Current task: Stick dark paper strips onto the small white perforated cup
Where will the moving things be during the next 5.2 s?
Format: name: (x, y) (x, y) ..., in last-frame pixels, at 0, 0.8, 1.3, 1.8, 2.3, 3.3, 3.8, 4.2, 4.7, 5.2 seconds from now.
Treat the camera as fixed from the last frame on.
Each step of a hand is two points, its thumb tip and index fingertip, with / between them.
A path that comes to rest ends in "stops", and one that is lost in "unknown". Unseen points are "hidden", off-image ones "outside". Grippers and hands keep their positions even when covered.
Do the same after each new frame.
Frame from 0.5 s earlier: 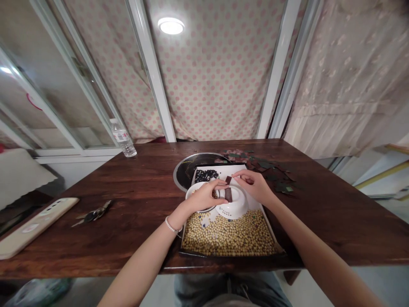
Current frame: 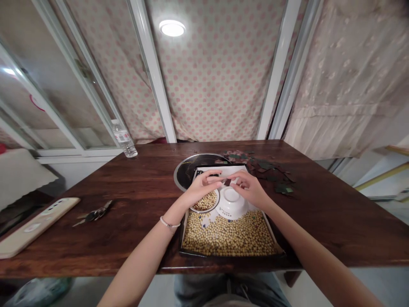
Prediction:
dark red and green paper strip: (213, 178) (213, 182) (211, 191) (210, 190) (210, 187) (245, 161) (264, 159) hidden hidden hidden
dark maroon paper strip: (228, 182) (228, 182) (228, 182) (228, 182) (228, 182) (228, 182) (228, 182) (228, 182) (226, 174) (230, 192)
left hand: (223, 185)/(223, 173) (197, 165)/(201, 166) (198, 166)/(204, 169) (200, 170)/(205, 172) (199, 171)/(205, 174) (223, 195)/(225, 181) (222, 190)/(224, 181) (217, 187)/(223, 184) (217, 187)/(222, 185) (221, 186)/(221, 179)
right hand: (232, 186)/(228, 180) (218, 189)/(217, 186) (214, 194)/(210, 191) (214, 192)/(209, 192) (214, 189)/(208, 191) (245, 167)/(247, 164) (260, 161)/(258, 151) (233, 181)/(225, 169) (225, 182)/(223, 177) (230, 193)/(228, 187)

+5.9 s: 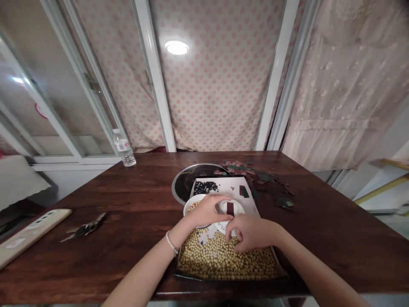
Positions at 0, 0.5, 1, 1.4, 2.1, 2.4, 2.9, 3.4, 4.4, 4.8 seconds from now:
left hand: (230, 219)/(234, 202) (231, 220)/(233, 203) (230, 218)/(232, 203) (229, 217)/(231, 203) (230, 218)/(231, 205) (230, 219)/(231, 206) (231, 218)/(231, 207) stops
right hand: (239, 253)/(229, 250) (234, 225)/(232, 228) (229, 245)/(224, 249) (227, 246)/(223, 248) (225, 246)/(221, 251) (231, 231)/(230, 231) (234, 211)/(232, 213) (232, 213)/(232, 215) (232, 206)/(227, 206) (232, 209)/(231, 207)

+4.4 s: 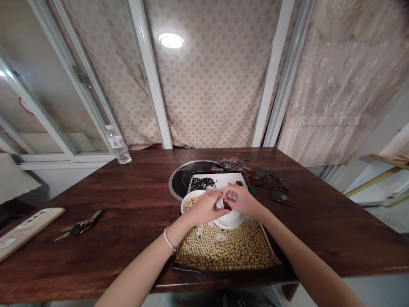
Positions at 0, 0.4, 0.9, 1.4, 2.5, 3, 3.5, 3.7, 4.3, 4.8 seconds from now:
right hand: (229, 201)/(225, 200) (230, 203)/(228, 201) (230, 203)/(230, 197) (229, 204)/(229, 202) (228, 203)/(229, 199) (220, 202)/(224, 198) (223, 205)/(224, 207) (229, 215)/(231, 217) (235, 233)/(233, 240) (228, 230)/(219, 235)

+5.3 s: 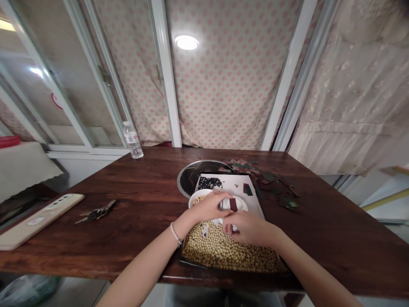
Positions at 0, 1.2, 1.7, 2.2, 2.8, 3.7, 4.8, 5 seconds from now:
right hand: (235, 234)/(227, 238) (236, 206)/(236, 204) (234, 206)/(236, 202) (236, 206)/(243, 203) (236, 205)/(243, 203) (259, 218)/(258, 218) (237, 274)/(223, 248) (262, 243)/(246, 237)

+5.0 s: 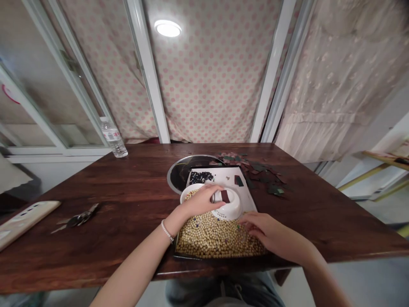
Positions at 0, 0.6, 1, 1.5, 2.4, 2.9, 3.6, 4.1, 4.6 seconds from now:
right hand: (253, 231)/(238, 227) (226, 247)/(220, 244) (228, 252)/(223, 249) (223, 247)/(215, 253) (223, 240)/(215, 238) (229, 183)/(226, 183) (232, 178)/(231, 181) (229, 181)/(227, 180) (225, 198)/(225, 184)

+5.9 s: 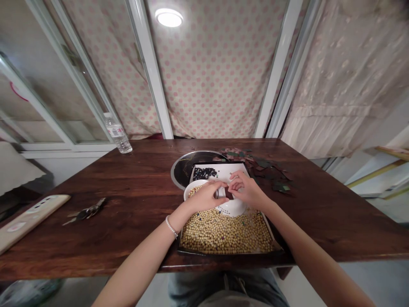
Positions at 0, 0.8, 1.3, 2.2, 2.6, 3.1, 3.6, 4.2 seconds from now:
right hand: (232, 192)/(231, 182) (231, 193)/(230, 189) (232, 191)/(227, 186) (233, 193)/(227, 185) (233, 191)/(225, 180) (235, 192)/(225, 185) stops

